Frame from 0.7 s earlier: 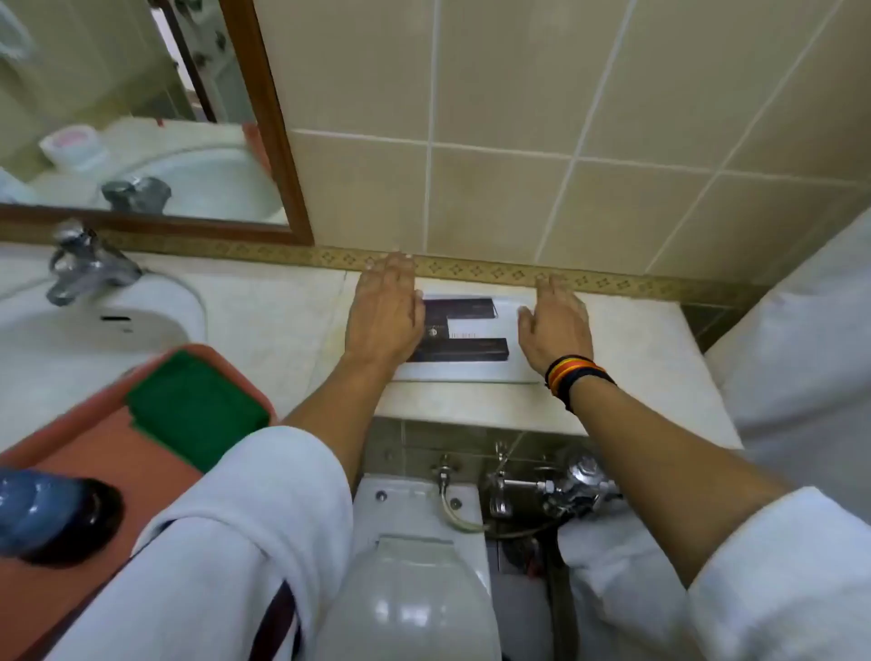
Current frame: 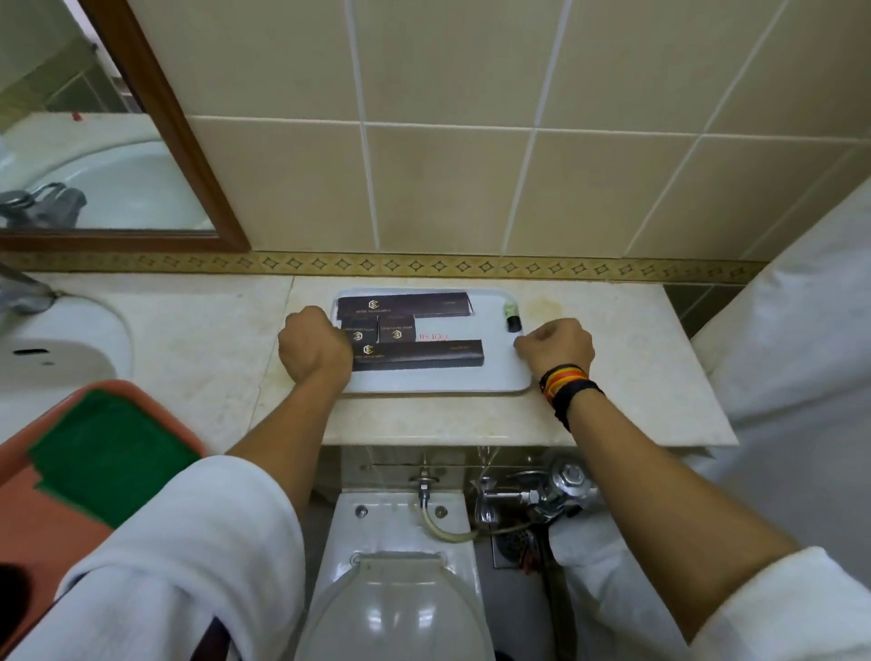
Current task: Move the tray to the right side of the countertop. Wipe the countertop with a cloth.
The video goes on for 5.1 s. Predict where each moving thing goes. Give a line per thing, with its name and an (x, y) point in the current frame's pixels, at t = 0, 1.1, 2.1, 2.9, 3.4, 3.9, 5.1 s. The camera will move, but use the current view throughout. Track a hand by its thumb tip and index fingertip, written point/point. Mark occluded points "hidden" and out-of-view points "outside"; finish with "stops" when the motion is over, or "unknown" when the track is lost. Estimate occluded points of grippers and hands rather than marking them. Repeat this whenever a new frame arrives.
white tray with toiletries: (430, 342) (684, 368) (654, 359) stops
folded green cloth: (109, 454) hidden (143, 463) (162, 392) (440, 389) (475, 392) (438, 341)
left hand: (323, 331)/(318, 331) (630, 291)/(631, 280) (67, 427)/(68, 430) (133, 322)/(112, 317) (417, 339)/(407, 312) (391, 350)/(385, 320) (399, 322)/(387, 287)
right hand: (522, 341)/(525, 347) (689, 442)/(692, 455) (160, 449)/(186, 414) (195, 397)/(206, 386) (477, 386)/(495, 371) (463, 396)/(478, 360) (481, 313)/(489, 296)

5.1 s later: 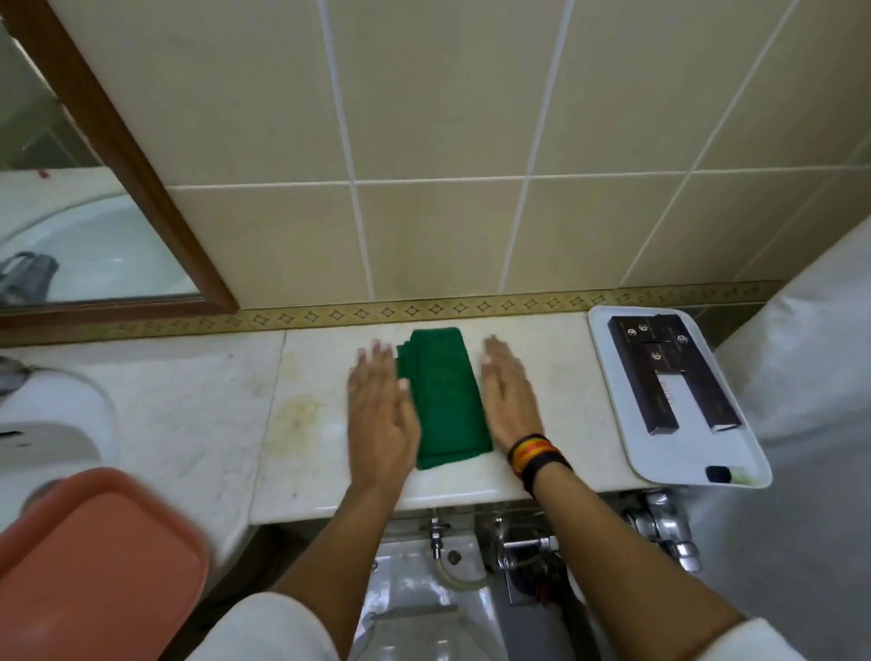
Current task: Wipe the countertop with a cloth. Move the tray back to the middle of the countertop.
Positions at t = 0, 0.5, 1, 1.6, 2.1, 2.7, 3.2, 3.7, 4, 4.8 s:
white tray with toiletries: (675, 393) (675, 393) (675, 393) (675, 393) (675, 393) (675, 393) (675, 393) (675, 393) (684, 395) (568, 403)
folded green cloth: (444, 395) (288, 387) (328, 421) (406, 466) (382, 476) (145, 532) (206, 443) (215, 437) stops
left hand: (402, 379)/(386, 342) (301, 360)/(280, 337) (340, 392)/(314, 368) (383, 419)/(338, 398) (343, 444)/(326, 449) (68, 518)/(59, 523) (135, 409)/(119, 406) (310, 355)/(317, 322) (554, 324)/(563, 313) (501, 311)/(486, 318)
right hand: (486, 361)/(490, 339) (505, 383)/(512, 357) (505, 384)/(513, 357) (492, 395)/(496, 378) (410, 527)/(446, 508) (162, 577)/(176, 585) (226, 485)/(241, 488) (444, 453)/(442, 456) (691, 468)/(693, 496) (617, 488)/(632, 487)

